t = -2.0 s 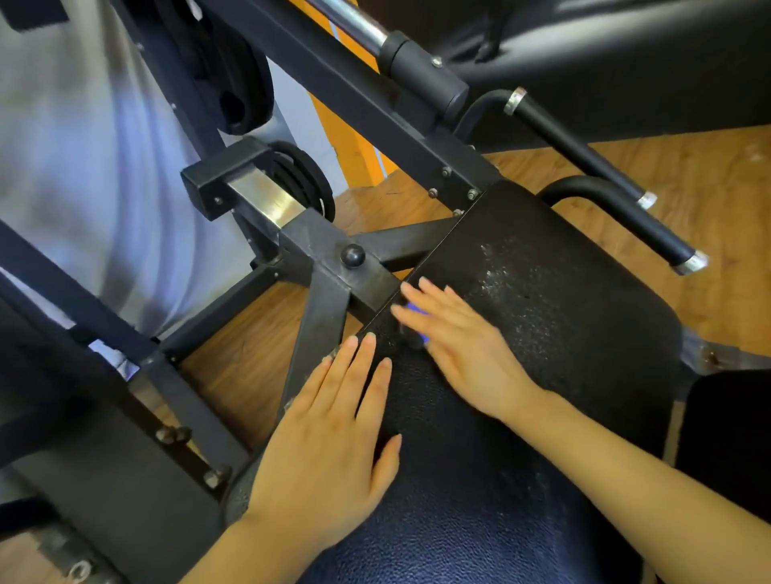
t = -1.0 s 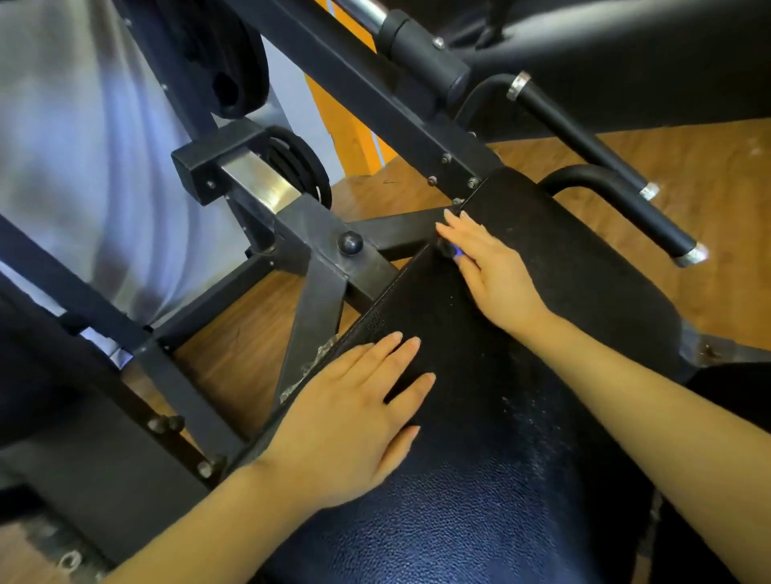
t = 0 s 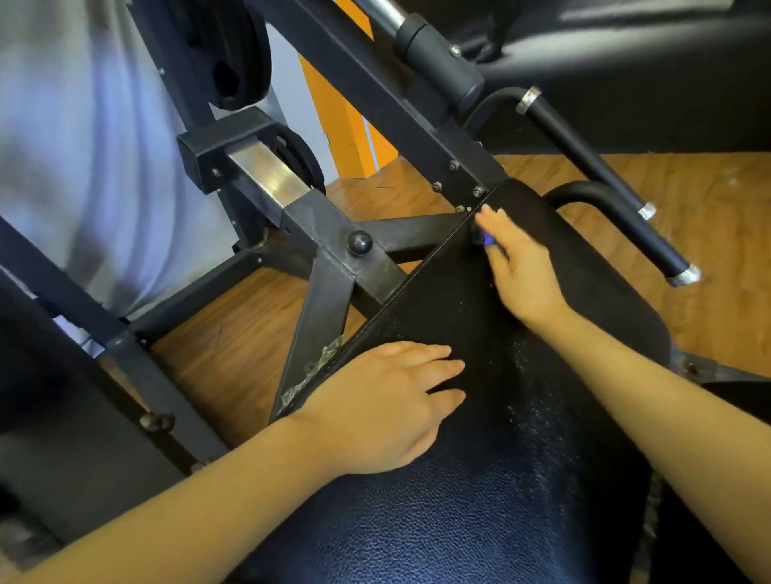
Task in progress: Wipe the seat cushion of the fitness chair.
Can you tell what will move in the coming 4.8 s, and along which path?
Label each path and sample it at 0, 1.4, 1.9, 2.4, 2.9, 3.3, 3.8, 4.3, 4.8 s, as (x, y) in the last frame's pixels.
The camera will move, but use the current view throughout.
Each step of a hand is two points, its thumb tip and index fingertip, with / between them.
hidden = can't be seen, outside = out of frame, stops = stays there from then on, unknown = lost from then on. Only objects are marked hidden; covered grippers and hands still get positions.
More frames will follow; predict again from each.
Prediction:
dark gray and blue cloth: (484, 237) hidden (487, 307) (473, 305) (450, 273) (434, 250) (450, 252) (487, 198) (524, 208)

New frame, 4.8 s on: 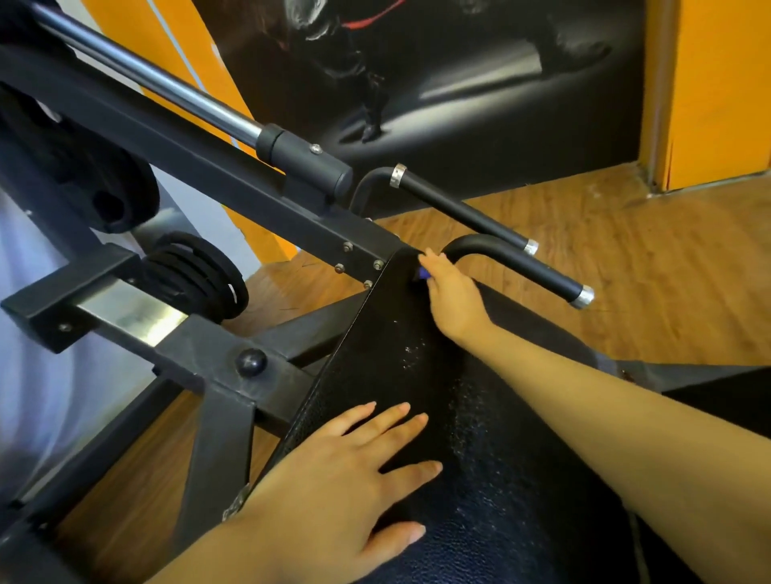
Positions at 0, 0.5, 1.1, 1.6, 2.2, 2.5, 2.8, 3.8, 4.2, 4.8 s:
dark gray and blue cloth: (422, 275) (464, 286) (472, 303) (432, 317) (433, 335) (545, 355) (439, 304) (573, 343) (481, 302) (443, 317)
left hand: (416, 522)/(428, 466) (411, 521)/(426, 465) (418, 519)/(432, 462) (439, 410)/(448, 359) (434, 389)/(433, 332) (437, 389)/(432, 331) (437, 388)/(433, 333) (436, 390)/(438, 335) (437, 389)/(437, 333) (436, 388)/(420, 329)
right hand: (434, 277)/(425, 249) (479, 293)/(463, 268) (484, 312)/(473, 279) (447, 327)/(430, 290) (445, 338)/(434, 302) (554, 365)/(547, 336) (448, 309)/(438, 275) (585, 351)/(575, 347) (488, 307)/(480, 287) (458, 321)/(446, 290)

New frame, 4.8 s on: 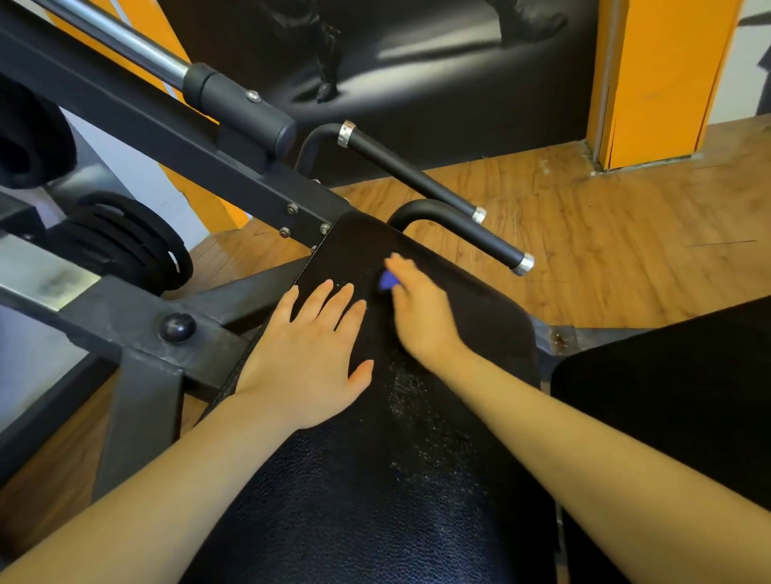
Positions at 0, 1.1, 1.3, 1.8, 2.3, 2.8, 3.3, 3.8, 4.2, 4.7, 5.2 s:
dark gray and blue cloth: (388, 282) (404, 288) (318, 301) (338, 357) (348, 341) (343, 324) (375, 328) (376, 322) (336, 292) (348, 342) (365, 373)
left hand: (376, 351)/(363, 293) (354, 384)/(348, 324) (345, 401)/(316, 352) (348, 394)/(323, 298) (351, 388)/(326, 293) (353, 390)/(327, 292) (354, 387)/(328, 288) (356, 387)/(329, 290) (354, 388)/(340, 295) (347, 403)/(335, 323) (336, 463)/(339, 397)
right hand: (402, 286)/(391, 255) (419, 298)/(412, 262) (335, 303)/(314, 265) (350, 357)/(328, 309) (361, 341)/(343, 292) (352, 325)/(338, 281) (376, 301)/(381, 291) (372, 327)/(381, 282) (335, 290)/(333, 254) (346, 335)/(338, 292) (361, 370)/(348, 321)

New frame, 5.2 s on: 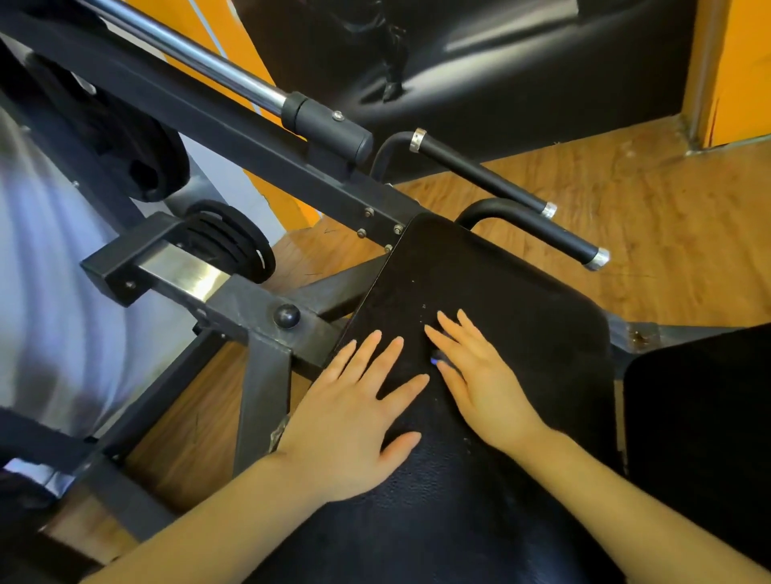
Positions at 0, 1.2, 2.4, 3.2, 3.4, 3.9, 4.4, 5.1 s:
dark gray and blue cloth: (438, 359) (452, 342) (436, 352) (417, 290) (422, 302) (431, 313) (466, 360) (397, 267)
right hand: (434, 356)/(424, 313) (446, 307)/(440, 275) (425, 351)/(410, 310) (406, 291)/(404, 257) (402, 302)/(399, 271) (411, 303)/(406, 278) (444, 348)/(438, 316) (388, 256)/(382, 233)

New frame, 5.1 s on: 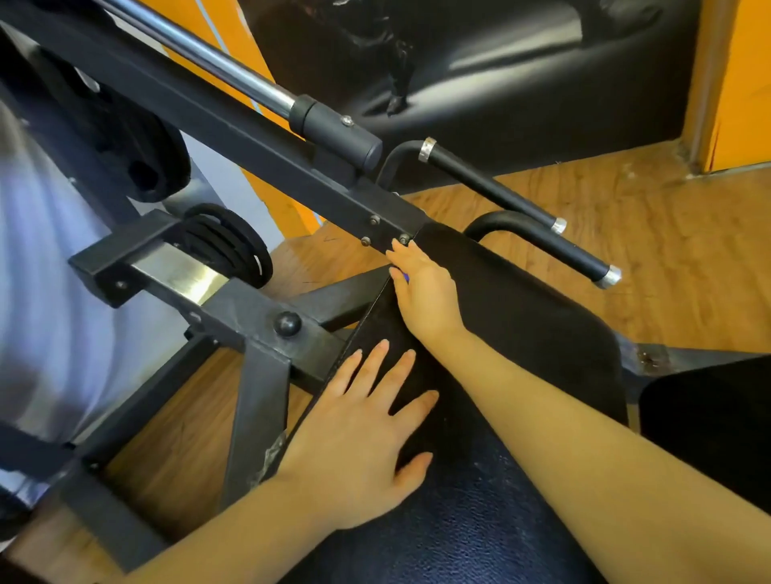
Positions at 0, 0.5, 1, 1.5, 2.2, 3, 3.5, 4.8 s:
dark gray and blue cloth: (404, 277) (437, 330) (466, 360) (456, 390) (437, 360) (427, 324) (470, 386) (437, 426)
left hand: (421, 455)/(423, 396) (421, 454)/(420, 396) (421, 455)/(419, 397) (425, 450)/(426, 389) (422, 452)/(421, 394) (423, 455)/(422, 397) (422, 453)/(420, 395) (404, 379)/(396, 388)
right hand: (395, 265)/(389, 242) (422, 319)/(415, 293) (447, 383)/(445, 341) (447, 402)/(443, 357) (425, 369)/(425, 316) (417, 322)/(405, 290) (475, 394)/(442, 349) (478, 347)/(465, 336)

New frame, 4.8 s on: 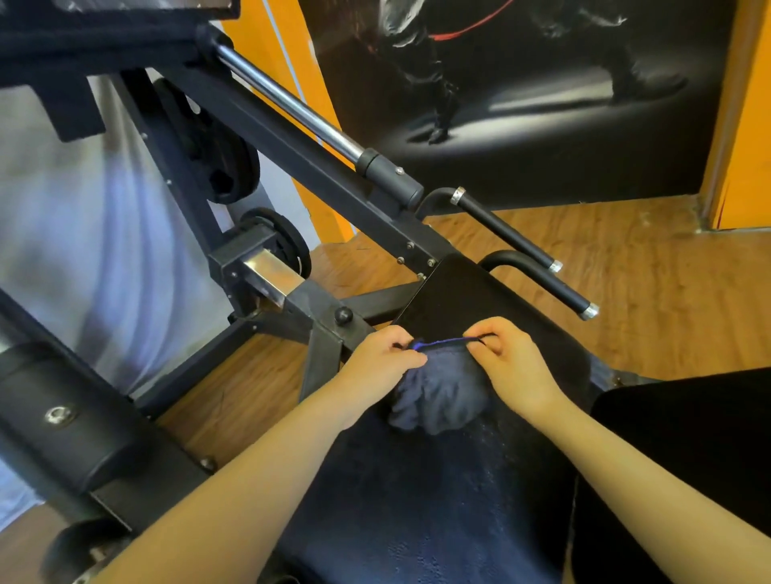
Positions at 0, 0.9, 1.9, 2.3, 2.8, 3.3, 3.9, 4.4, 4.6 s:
dark gray and blue cloth: (441, 385) (423, 407) (420, 413) (473, 444) (476, 440) (446, 463) (452, 448) (452, 429) (438, 389)
left hand: (424, 355)/(419, 358) (413, 394)/(431, 376) (415, 393)/(422, 372) (406, 408)/(410, 389) (408, 406)/(412, 388) (407, 406)/(412, 386) (405, 413)/(411, 386) stops
right hand: (473, 342)/(465, 334) (425, 394)/(412, 392) (420, 417)/(412, 397) (463, 454)/(463, 416) (472, 450)/(475, 413) (443, 481)/(443, 437) (454, 466)/(450, 424) (451, 438)/(450, 400) (440, 393)/(440, 355)

